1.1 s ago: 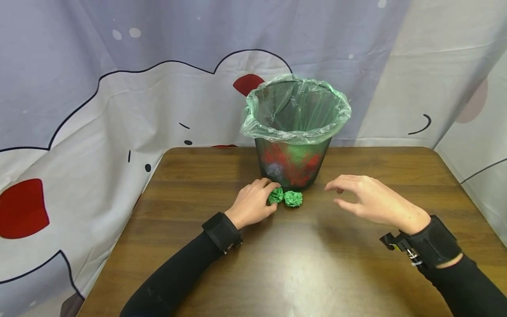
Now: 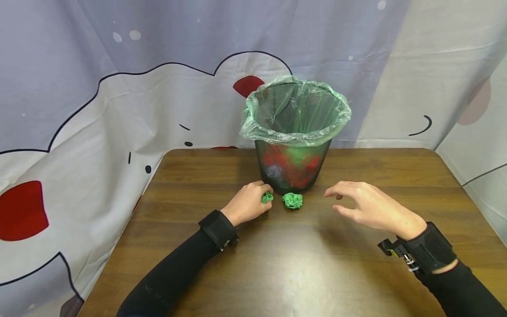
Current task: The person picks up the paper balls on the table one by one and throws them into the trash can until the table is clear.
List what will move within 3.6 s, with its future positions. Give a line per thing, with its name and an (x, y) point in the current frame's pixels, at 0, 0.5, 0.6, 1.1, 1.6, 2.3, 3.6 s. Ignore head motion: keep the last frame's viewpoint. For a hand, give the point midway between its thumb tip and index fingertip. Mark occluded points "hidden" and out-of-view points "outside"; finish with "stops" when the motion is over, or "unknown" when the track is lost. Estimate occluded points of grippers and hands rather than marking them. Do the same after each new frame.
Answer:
green crumpled paper ball: (267, 197) (263, 186) (262, 183) (268, 162) (270, 131) (270, 94) hidden
left hand: (268, 197) (263, 185) (264, 181) (270, 159) (271, 128) (272, 92) (275, 91)

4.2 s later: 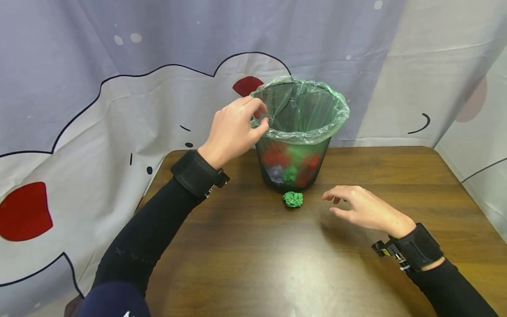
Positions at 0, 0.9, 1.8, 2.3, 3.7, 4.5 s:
green crumpled paper ball: (292, 200) (292, 200) (292, 200) (294, 203) (325, 181) (342, 127)
left hand: (261, 119) (246, 159) (252, 174) (253, 176) (255, 178) (255, 182)
right hand: (322, 204) (315, 203) (294, 202) (291, 204) (322, 184) (339, 133)

